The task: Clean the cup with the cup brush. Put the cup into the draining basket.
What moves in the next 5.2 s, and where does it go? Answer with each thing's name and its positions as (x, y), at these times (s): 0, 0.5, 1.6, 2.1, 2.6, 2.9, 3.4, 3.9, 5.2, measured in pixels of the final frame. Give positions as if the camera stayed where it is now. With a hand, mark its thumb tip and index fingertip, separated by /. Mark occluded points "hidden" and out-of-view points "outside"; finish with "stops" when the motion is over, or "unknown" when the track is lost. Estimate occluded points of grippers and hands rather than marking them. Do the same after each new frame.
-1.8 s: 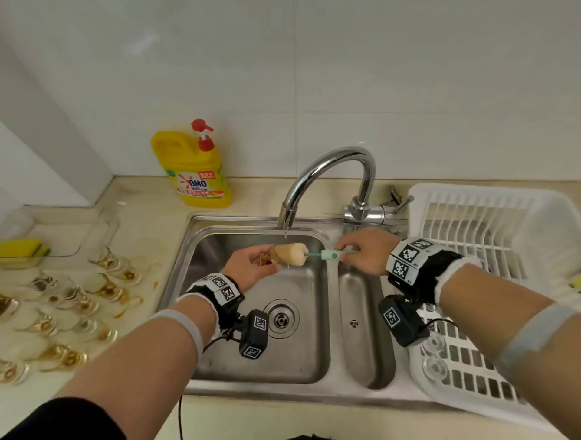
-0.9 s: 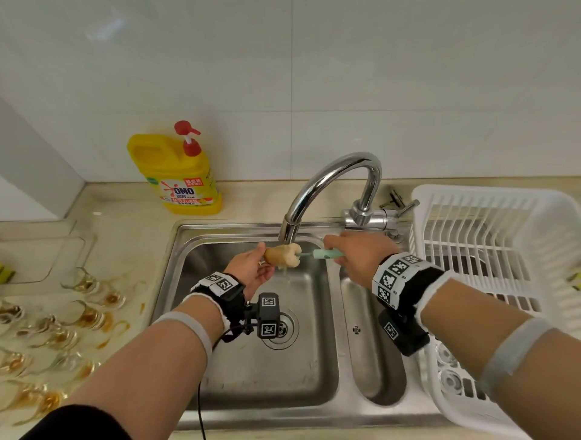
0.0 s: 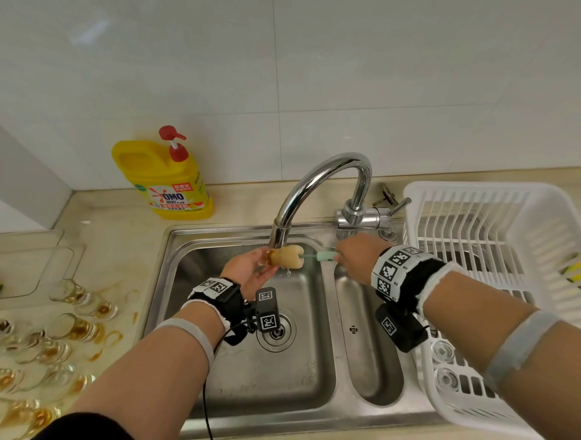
sponge cup brush with green handle: (309, 257) (301, 267) (306, 264) (308, 264) (310, 258) (306, 259) (317, 255) (312, 257) (387, 269)
small stemmed shot glass: (275, 258) (266, 271) (273, 266) (272, 262) (270, 261) (273, 260) (270, 261) (278, 265) (317, 281)
left hand: (267, 254)/(273, 250) (266, 248)/(274, 260) (270, 255)/(273, 266) (267, 258)/(271, 257) (264, 252)/(270, 262) (269, 251)/(271, 262) (258, 247)/(265, 267) (274, 251)/(276, 264) (329, 276)/(323, 268)
right hand: (336, 257)/(345, 261) (334, 269)/(325, 255) (330, 261)/(335, 260) (329, 263)/(339, 270) (332, 259)/(339, 258) (327, 258)/(333, 258) (339, 259)/(343, 252) (334, 258)/(337, 254) (411, 290)/(408, 287)

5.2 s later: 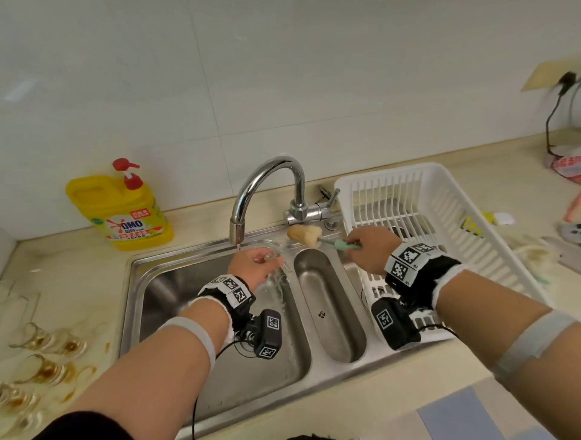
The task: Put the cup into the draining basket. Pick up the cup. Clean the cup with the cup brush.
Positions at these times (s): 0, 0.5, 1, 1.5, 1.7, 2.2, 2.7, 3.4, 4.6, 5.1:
sponge cup brush with green handle: (327, 240) (433, 223) (453, 238) (429, 226) (389, 230) (217, 312) (132, 322) (213, 283) (270, 252) (262, 251)
small stemmed shot glass: (275, 263) (398, 243) (387, 282) (391, 284) (391, 284) hidden hidden hidden hidden hidden
small stemmed shot glass: (48, 423) (48, 423) (48, 423) (48, 423) (48, 423) (48, 423) (48, 423) (142, 316) (232, 263) (234, 265)
left hand: (285, 259)/(279, 255) (403, 253)/(393, 240) (387, 284)/(374, 271) (390, 268)/(386, 264) (360, 253)/(355, 263) (142, 389)/(145, 387) (48, 426)/(16, 406) (160, 317)/(143, 308) (223, 260)/(226, 259) (226, 252)/(230, 258)
right hand: (347, 250)/(345, 251) (453, 231)/(459, 245) (466, 248)/(474, 262) (445, 234)/(446, 246) (410, 238)/(410, 248) (251, 314)/(250, 321) (163, 334)/(161, 343) (232, 290)/(228, 283) (285, 250)/(289, 254) (283, 250)/(275, 243)

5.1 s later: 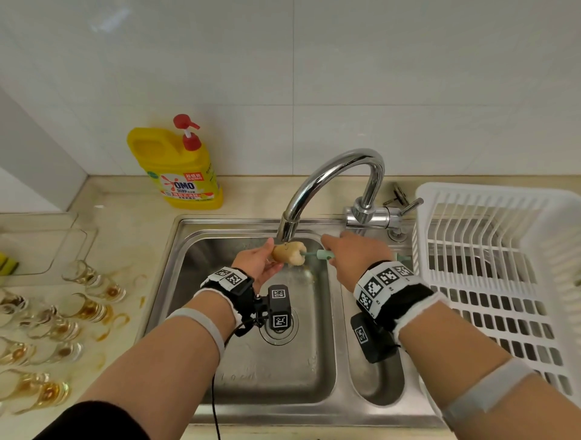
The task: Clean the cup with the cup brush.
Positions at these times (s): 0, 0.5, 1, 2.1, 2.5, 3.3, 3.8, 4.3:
sponge cup brush with green handle: (311, 254) (306, 262) (303, 262) (311, 256) (310, 255) (312, 259) (337, 260) (359, 266)
small stemmed shot glass: (277, 254) (270, 257) (266, 256) (274, 257) (274, 250) (279, 257) (293, 252) (296, 262)
left hand: (272, 240)/(274, 247) (264, 246)/(270, 257) (263, 243)/(269, 252) (270, 245)/(275, 258) (270, 245)/(277, 250) (279, 250)/(282, 258) (293, 243)/(290, 242) (305, 259)/(300, 249)
right hand: (335, 260)/(328, 249) (325, 263)/(333, 265) (324, 265)/(333, 269) (331, 257)/(335, 253) (329, 257)/(339, 261) (340, 266)/(333, 257) (362, 270)/(366, 265) (381, 278)/(388, 272)

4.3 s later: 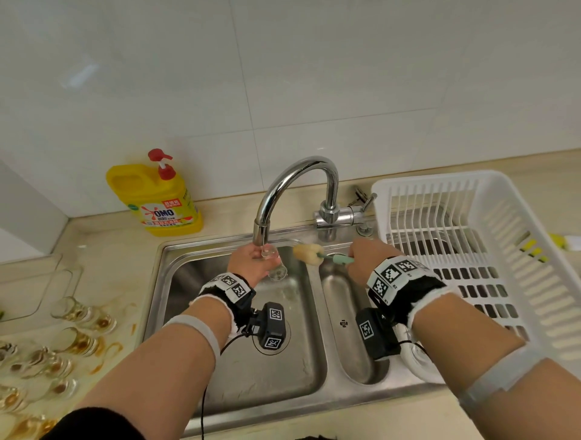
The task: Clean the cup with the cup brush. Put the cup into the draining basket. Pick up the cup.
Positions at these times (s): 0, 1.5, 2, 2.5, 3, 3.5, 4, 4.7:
sponge cup brush with green handle: (328, 257) (377, 249) (509, 251) (500, 253) (427, 236) (230, 310) (151, 328) (178, 323)
small stemmed shot glass: (273, 262) (317, 276) (436, 271) (419, 282) (440, 286) hidden hidden hidden
small stemmed shot glass: (36, 429) (36, 429) (36, 429) (36, 429) (36, 429) (36, 429) (36, 429) (100, 379)
left hand: (281, 260)/(276, 251) (329, 284)/(327, 264) (431, 276)/(423, 263) (415, 285)/(405, 272) (392, 258)/(385, 265) (147, 400)/(147, 396) (49, 432)/outside (117, 383)/(95, 388)
right hand: (347, 263)/(353, 257) (407, 263)/(405, 260) (546, 269)/(537, 266) (533, 267)/(524, 263) (457, 243)/(455, 244) (259, 315)/(262, 314) (174, 349)/(183, 349) (205, 334)/(205, 333)

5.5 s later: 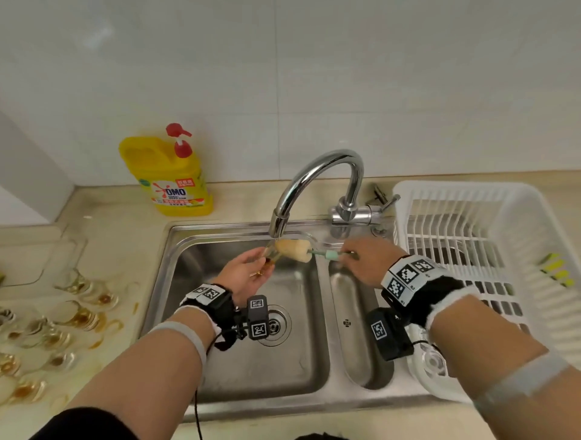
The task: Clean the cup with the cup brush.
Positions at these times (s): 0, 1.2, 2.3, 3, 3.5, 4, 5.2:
sponge cup brush with green handle: (318, 253) (299, 256) (297, 250) (298, 250) stops
left hand: (263, 265)/(267, 253) (257, 247)/(264, 245) (258, 242)/(263, 246) (263, 242)/(268, 251) (264, 244)/(270, 243) (267, 242)/(269, 254) (268, 247)/(269, 260)
right hand: (340, 254)/(340, 259) (316, 253)/(323, 260) (321, 248)/(328, 255) (321, 248)/(327, 248) (325, 254)/(335, 266) (331, 255)/(329, 248) (325, 248)/(328, 245)

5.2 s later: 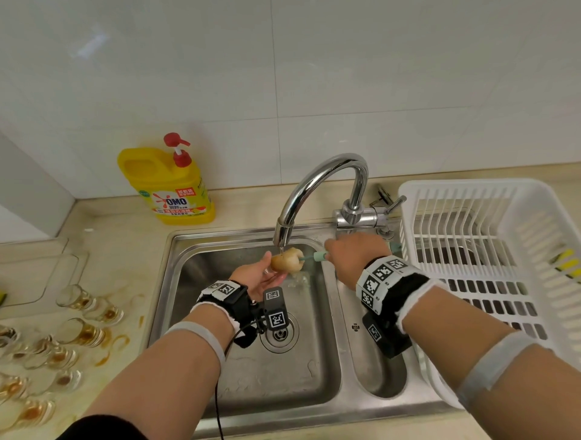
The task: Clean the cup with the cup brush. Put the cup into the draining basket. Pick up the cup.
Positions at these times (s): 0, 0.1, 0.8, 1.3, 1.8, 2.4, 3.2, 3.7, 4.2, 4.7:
sponge cup brush with green handle: (308, 259) (306, 260) (333, 255) (344, 259) (456, 263) (559, 267) (523, 250) (298, 307) (146, 339) (148, 325)
small stemmed shot glass: (276, 264) (274, 263) (287, 262) (288, 262) (371, 269) (454, 255) hidden hidden hidden hidden
left hand: (273, 255)/(274, 268) (271, 254)/(275, 268) (288, 258)/(285, 251) (282, 248)/(282, 249) (385, 270)/(375, 255) (458, 262)/(453, 250) (459, 262)/(451, 256) (227, 364)/(226, 365) (41, 434)/outside (38, 403)/(21, 412)
right hand: (331, 255)/(334, 251) (330, 258)/(329, 248) (361, 266)/(364, 262) (368, 269)/(370, 267) (493, 284)/(489, 286) outside (557, 268)/(548, 267) (328, 305)/(334, 307) (182, 346)/(187, 355) (172, 340)/(174, 348)

